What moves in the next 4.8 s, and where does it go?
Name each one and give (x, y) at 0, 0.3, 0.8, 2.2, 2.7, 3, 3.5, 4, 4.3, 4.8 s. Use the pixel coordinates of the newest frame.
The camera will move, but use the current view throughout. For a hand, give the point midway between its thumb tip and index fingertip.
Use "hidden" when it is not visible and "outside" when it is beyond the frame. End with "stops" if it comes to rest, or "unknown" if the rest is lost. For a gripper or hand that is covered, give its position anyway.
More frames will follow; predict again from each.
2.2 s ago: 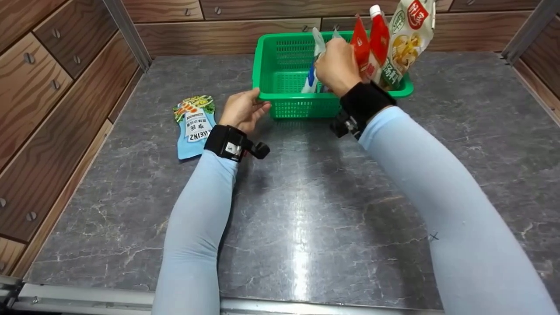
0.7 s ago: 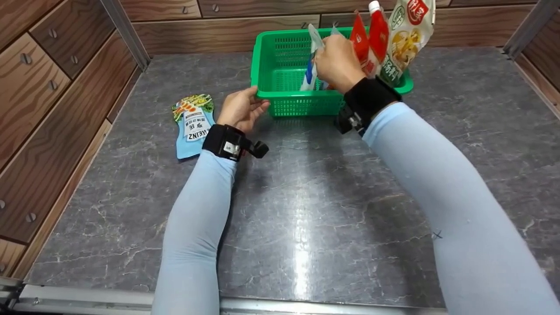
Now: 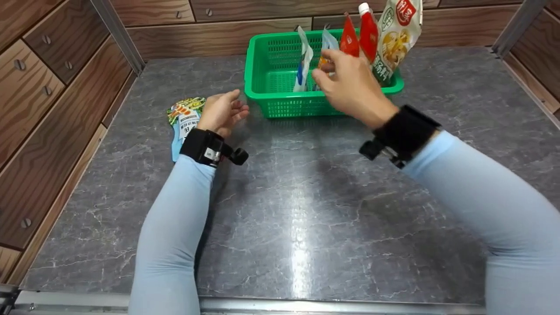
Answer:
light blue Heinz salad dressing pouch: (186, 127) (186, 127) (195, 126) (192, 126) (201, 136) (228, 147) (286, 164) (312, 164) (316, 160) (333, 162)

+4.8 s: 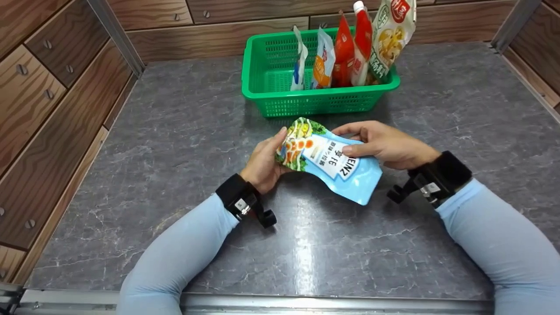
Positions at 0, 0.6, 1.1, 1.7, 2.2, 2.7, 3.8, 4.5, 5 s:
light blue Heinz salad dressing pouch: (329, 159) (334, 166) (329, 152) (318, 135) (322, 139) (335, 144) (332, 163) (332, 157) (332, 155)
left hand: (301, 139) (317, 155) (308, 145) (299, 138) (304, 144) (321, 164) (336, 187) (334, 180) (334, 175)
right hand: (342, 148) (347, 152) (354, 128) (349, 137) (354, 137) (362, 122) (357, 128) (359, 122) (359, 124)

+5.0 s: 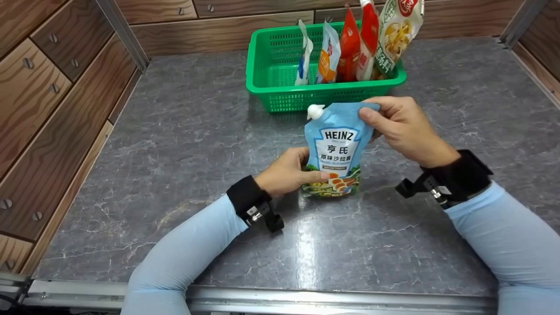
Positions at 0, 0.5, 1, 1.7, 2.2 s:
light blue Heinz salad dressing pouch: (336, 151) (339, 141) (341, 141) (341, 140) (329, 120)
left hand: (338, 170) (309, 150) (258, 99) (261, 92) (263, 91)
right hand: (364, 118) (370, 111) (373, 109) (371, 111) (357, 93)

